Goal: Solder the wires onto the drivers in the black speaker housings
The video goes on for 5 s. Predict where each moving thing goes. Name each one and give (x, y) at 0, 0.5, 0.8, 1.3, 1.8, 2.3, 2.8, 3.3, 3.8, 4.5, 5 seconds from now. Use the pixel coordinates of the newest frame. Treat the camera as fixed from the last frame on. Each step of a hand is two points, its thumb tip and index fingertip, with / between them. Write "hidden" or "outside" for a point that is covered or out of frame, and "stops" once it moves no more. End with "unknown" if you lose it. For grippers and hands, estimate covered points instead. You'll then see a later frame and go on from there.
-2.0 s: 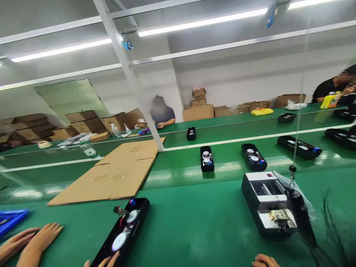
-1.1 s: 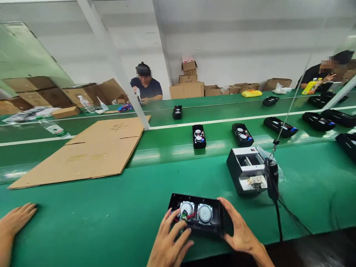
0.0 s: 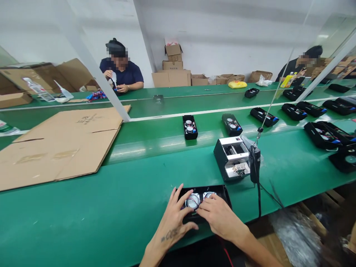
black speaker housing with two drivers: (204, 202) (203, 203) (204, 203) (203, 194) (204, 192) (204, 193) (204, 198) stops
black corded electric screwdriver: (255, 164) (255, 164) (255, 164) (255, 164) (255, 164) (255, 164) (257, 165) (265, 170) (255, 155) (218, 197) (220, 194)
left hand: (195, 220)/(194, 211) (192, 221)/(196, 212) (193, 223)/(193, 213) (194, 213)/(191, 204) (196, 208)/(189, 201) (194, 209)/(191, 200) (195, 214)/(193, 211) (194, 213)/(194, 213) (196, 210)/(195, 211) (200, 215)/(199, 210) (201, 214)/(198, 212)
right hand: (203, 213)/(198, 216) (206, 220)/(197, 217) (204, 221)/(197, 216) (198, 205)/(193, 201) (196, 206)/(191, 196) (196, 206)/(194, 197) (248, 166)/(258, 161) (253, 167)/(258, 166) (240, 158)/(246, 158) (197, 202)/(203, 193) (199, 200)/(205, 190)

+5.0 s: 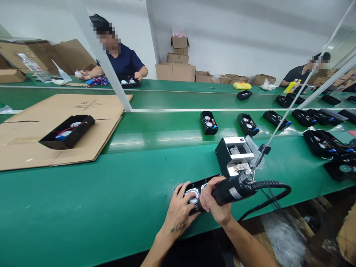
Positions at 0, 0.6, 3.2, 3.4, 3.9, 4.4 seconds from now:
black speaker housing with two drivers: (202, 194) (202, 193) hidden hidden hidden (192, 194)
black corded electric screwdriver: (231, 190) (240, 189) hidden hidden hidden (266, 155)
left hand: (200, 209)/(197, 207) (194, 205)/(197, 208) unknown
right hand: (205, 195)/(211, 186) (213, 191)/(219, 185) unknown

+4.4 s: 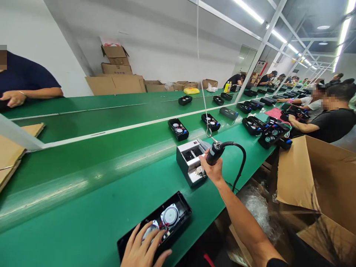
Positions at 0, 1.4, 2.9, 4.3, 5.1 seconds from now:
black speaker housing with two drivers: (157, 228) (159, 232) (159, 235) (161, 234) (153, 219)
black corded electric screwdriver: (214, 155) (215, 174) hidden (208, 166) (208, 166)
left hand: (161, 243)/(163, 232) (172, 233)/(174, 223) (168, 242)/(171, 232) (154, 256)/(152, 255) (142, 220)/(138, 225)
right hand: (198, 157)/(205, 155) (198, 178)/(201, 171) unknown

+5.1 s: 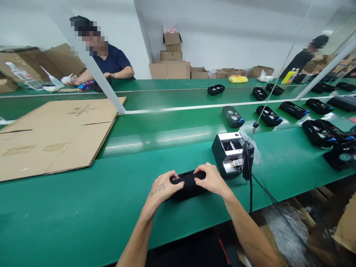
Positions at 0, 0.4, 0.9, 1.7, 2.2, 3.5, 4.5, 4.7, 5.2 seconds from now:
black speaker housing with two drivers: (187, 185) (187, 187) (191, 197) (191, 196) (190, 195) (190, 195) (200, 206) (204, 210) (206, 208)
left hand: (180, 182)/(176, 184) (182, 184)/(177, 186) (187, 215)/(187, 213) (189, 211)/(188, 212) (188, 211)/(188, 212) (189, 210)/(188, 212) (183, 222)/(191, 212) (185, 226)/(200, 217) (188, 224)/(200, 214)
right hand: (197, 178)/(195, 176) (195, 181)/(196, 179) (204, 210)/(203, 212) (203, 209)/(196, 206) (202, 207)/(196, 210) (199, 207)/(194, 209) (220, 215)/(213, 214) (222, 216)/(215, 214) (222, 214)/(217, 214)

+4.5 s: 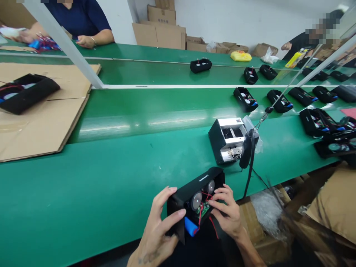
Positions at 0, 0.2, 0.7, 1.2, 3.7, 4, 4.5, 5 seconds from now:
black speaker housing with two drivers: (196, 202) (201, 207) (203, 204) (191, 189) (184, 103) stops
black speaker housing with two drivers: hidden hidden hidden hidden (178, 190) (187, 191) (187, 188) (186, 190)
left hand: (175, 215)/(185, 210) (177, 220)/(196, 215) (181, 217)/(196, 211) (165, 206)/(161, 191) unknown
right hand: (214, 205)/(208, 205) (217, 205)/(210, 205) (216, 203)/(211, 204) (215, 195)/(211, 196) (203, 199)/(202, 174) (214, 194)/(207, 174) (184, 207)/(182, 202) (190, 190)/(182, 185)

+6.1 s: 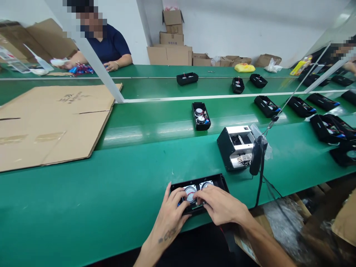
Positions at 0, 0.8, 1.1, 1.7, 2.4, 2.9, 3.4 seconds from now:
black speaker housing with two drivers: (199, 194) (200, 194) (201, 195) (198, 182) (199, 182) (202, 182) (199, 191)
left hand: (185, 209)/(190, 205) (188, 210)/(190, 204) (188, 210)/(190, 207) (192, 198)/(184, 189) (193, 198)/(182, 192) (191, 200)/(184, 196) (188, 204)/(188, 205)
right hand: (206, 206)/(193, 203) (205, 205)/(196, 209) (205, 206)/(196, 212) (197, 195)/(192, 186) (194, 194)/(188, 185) (196, 196)/(190, 183) (252, 158)/(259, 156)

